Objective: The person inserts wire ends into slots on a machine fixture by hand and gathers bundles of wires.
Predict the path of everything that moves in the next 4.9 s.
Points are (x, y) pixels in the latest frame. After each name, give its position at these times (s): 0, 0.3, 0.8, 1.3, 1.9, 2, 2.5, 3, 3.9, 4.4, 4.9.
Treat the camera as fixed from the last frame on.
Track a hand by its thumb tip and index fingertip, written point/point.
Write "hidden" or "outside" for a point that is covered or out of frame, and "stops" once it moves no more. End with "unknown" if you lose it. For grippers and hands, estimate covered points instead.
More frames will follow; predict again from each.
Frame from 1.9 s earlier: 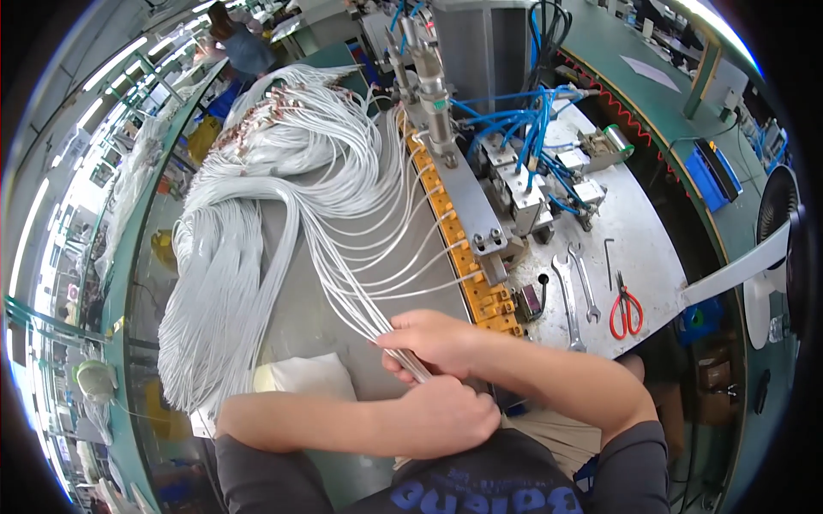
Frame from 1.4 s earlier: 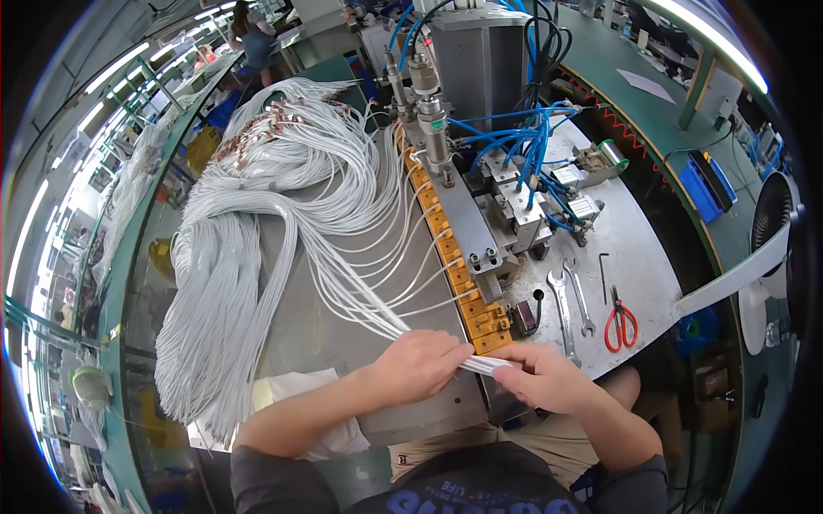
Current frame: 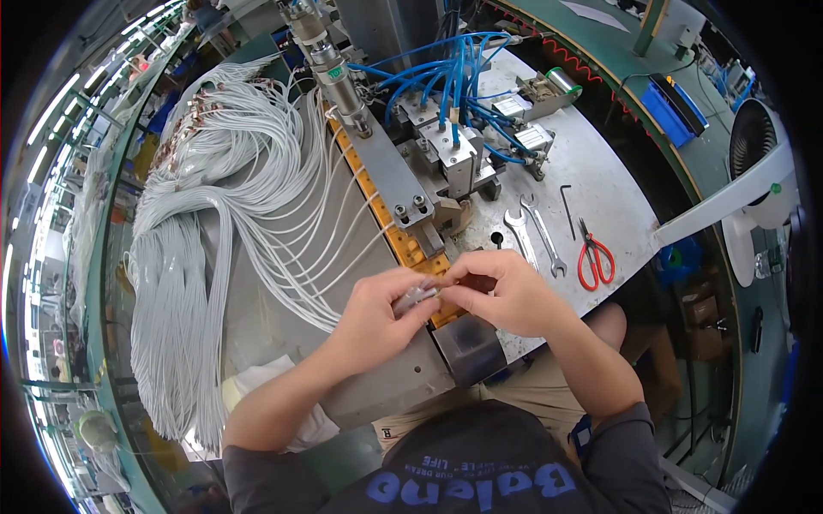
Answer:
left hand: (433, 287)/(430, 278) (439, 307)/(437, 302) (438, 317)/(441, 307) (437, 321)/(441, 316) (430, 318)/(437, 310) (428, 320)/(435, 312) (410, 300)/(418, 290) (420, 302)/(429, 289) (439, 308)/(442, 307) (435, 319)/(443, 306) (417, 295)/(419, 288)
right hand: (452, 290)/(453, 289) (460, 292)/(460, 293) (455, 305)/(456, 304) (451, 316)/(455, 311) (459, 306)/(464, 308) (470, 287)/(474, 297) (464, 264)/(467, 274) (459, 278)/(458, 281) (457, 298)/(454, 294) (447, 304)/(448, 303) (468, 268)/(473, 280)

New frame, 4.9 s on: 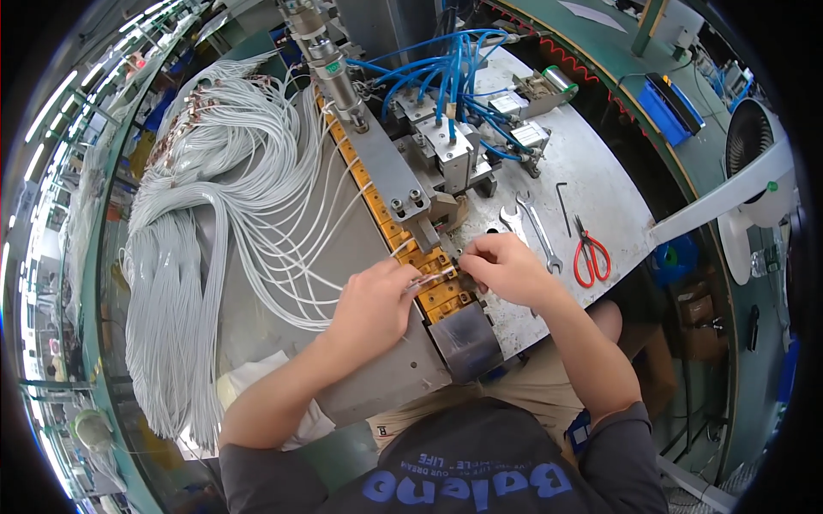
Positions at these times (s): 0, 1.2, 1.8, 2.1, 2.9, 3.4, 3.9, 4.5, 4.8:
bundle of white wires: (285, 301) (288, 290) (293, 295) (291, 292) (288, 299) (285, 297) (276, 285) (295, 290) (295, 288)
left hand: (413, 288)/(415, 281) (428, 297)/(430, 294) (437, 306)/(439, 301) (435, 305)/(438, 297) (421, 293)/(424, 284) (413, 288)/(418, 276) (408, 266)/(409, 259) (438, 301)/(438, 295) (433, 299)/(436, 291)
right hand: (464, 260)/(470, 273) (457, 287)/(453, 285) (456, 298)/(457, 294) (447, 296)/(449, 295) (468, 269)/(470, 280) (458, 257)/(460, 268) (450, 272)/(450, 271) (451, 295)/(451, 291) (448, 291)/(447, 289)

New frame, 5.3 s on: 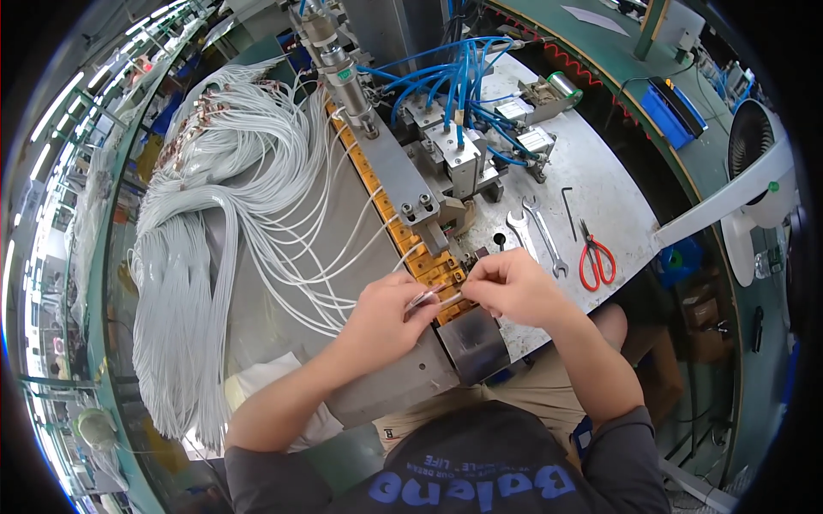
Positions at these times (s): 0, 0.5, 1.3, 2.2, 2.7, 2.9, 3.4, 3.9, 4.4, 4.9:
bundle of white wires: (298, 301) (300, 299) (298, 292) (301, 290) (298, 298) (297, 295) (298, 292) (303, 290) (306, 294) (307, 286)
left hand: (431, 305)/(434, 296) (421, 295)/(427, 282) (425, 276)/(425, 267) (443, 302)/(443, 295) (434, 298)/(436, 287) (423, 289)/(426, 282) (427, 287)/(435, 277) (444, 291)/(449, 285) (441, 302)/(446, 293) (437, 309)/(446, 297)
right hand: (470, 284)/(474, 291) (466, 264)/(469, 274) (463, 276)/(461, 270) (458, 305)/(459, 302) (473, 277)/(477, 286) (473, 264)/(475, 276) (479, 244)/(479, 253) (464, 284)/(462, 283) (461, 288)/(459, 289) (450, 291)/(455, 293)

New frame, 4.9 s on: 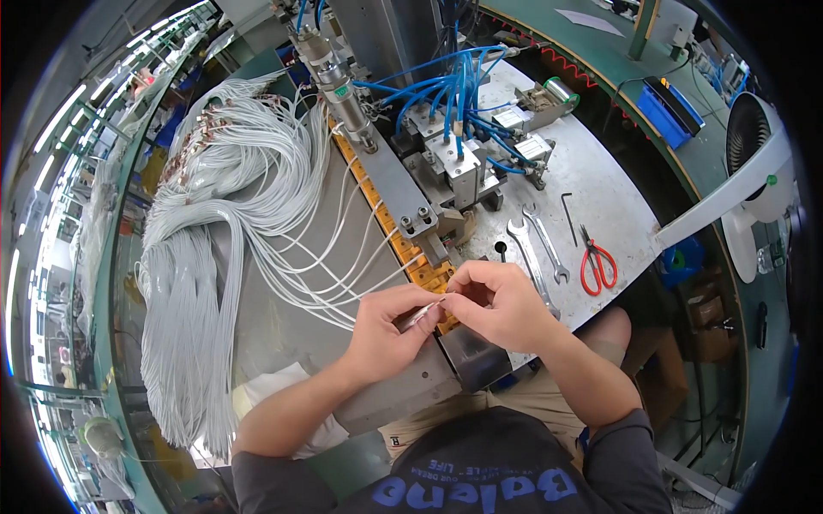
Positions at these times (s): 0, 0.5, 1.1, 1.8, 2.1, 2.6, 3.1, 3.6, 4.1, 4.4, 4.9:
left hand: (437, 318)/(445, 306) (427, 301)/(426, 295) (425, 304)/(432, 295) (441, 315)/(442, 316) (442, 309)/(445, 304) (440, 313)/(447, 305) (421, 296)/(420, 289) (423, 297)/(430, 286) (440, 301)/(444, 295) (442, 316)/(444, 319) (445, 319)/(449, 316)
right hand: (449, 300)/(453, 302) (470, 271)/(476, 282) (473, 277)/(471, 278) (462, 304)/(460, 302) (455, 301)/(455, 302) (450, 305)/(457, 306) (470, 269)/(472, 279) (478, 259)/(480, 266) (460, 304)/(457, 300) (463, 306)/(460, 304) (459, 316)/(463, 311)

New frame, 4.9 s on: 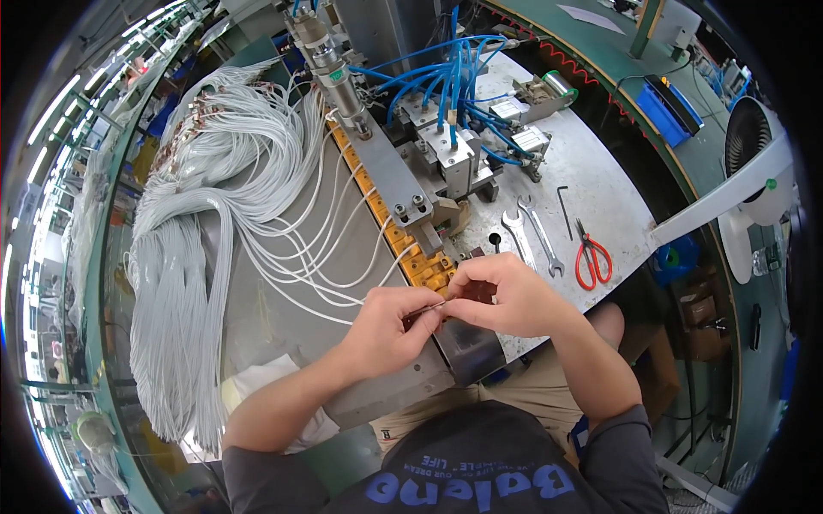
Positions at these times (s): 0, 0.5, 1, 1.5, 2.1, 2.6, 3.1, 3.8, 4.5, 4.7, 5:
bundle of white wires: (306, 298) (301, 299) (303, 296) (301, 302) (310, 292) (312, 290) (307, 295) (309, 297) (298, 281) stops
bunch of white wires with connectors: hidden hidden hidden hidden hidden hidden hidden (306, 143) (318, 154) (330, 140) (330, 140)
left hand: (439, 312)/(443, 309) (426, 296)/(426, 288) (410, 306)/(422, 291) (423, 292)/(428, 278) (438, 309)/(440, 303) (436, 307)/(442, 301) (427, 302)/(430, 293) (418, 306)/(428, 290) (326, 106)/(321, 105) (326, 98)/(320, 99) (326, 99)/(323, 101)
right hand: (454, 309)/(458, 304) (469, 274)/(473, 288) (465, 254)/(465, 267) (439, 292)/(436, 287) (457, 301)/(456, 299) (452, 302)/(455, 299) (467, 278)/(470, 288) (470, 245)/(476, 255) (449, 357)/(447, 357) (451, 349)/(449, 352) (450, 349)/(445, 351)

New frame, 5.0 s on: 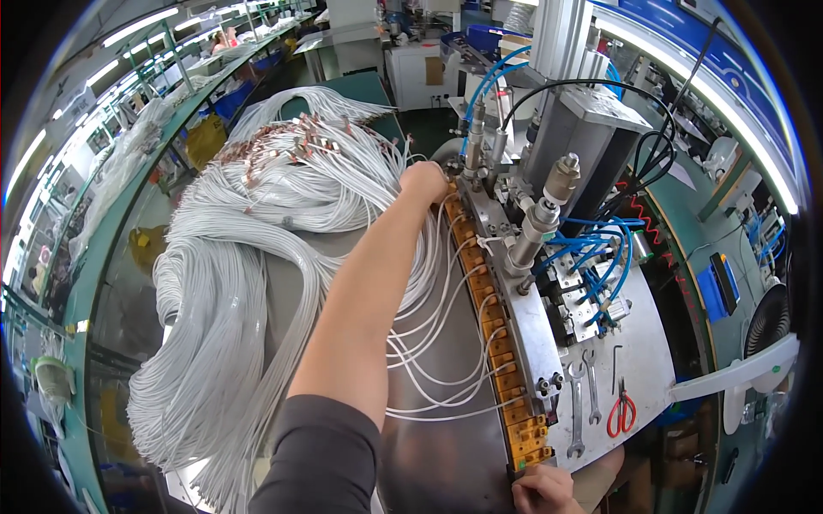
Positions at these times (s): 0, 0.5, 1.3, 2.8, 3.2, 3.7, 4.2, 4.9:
bunch of white wires with connectors: (431, 231) (341, 200) hidden hidden hidden hidden hidden hidden
bundle of white wires: hidden hidden (334, 330) (414, 411) (393, 431) (419, 428) (398, 432) (400, 425)
left hand: (438, 184)/(431, 183) (297, 160)/(280, 150) (325, 315)/(310, 292) (457, 455)/(497, 442) (472, 484)/(492, 470) (526, 445)/(523, 448) (512, 469)/(508, 468) (515, 471)/(512, 471)
right hand: (520, 483)/(520, 486) (522, 480)/(522, 484) (354, 397)/(355, 382) (505, 477)/(481, 481) (505, 486)/(507, 453) (544, 448)/(551, 420) (542, 441)/(540, 439) (558, 497)/(558, 496)

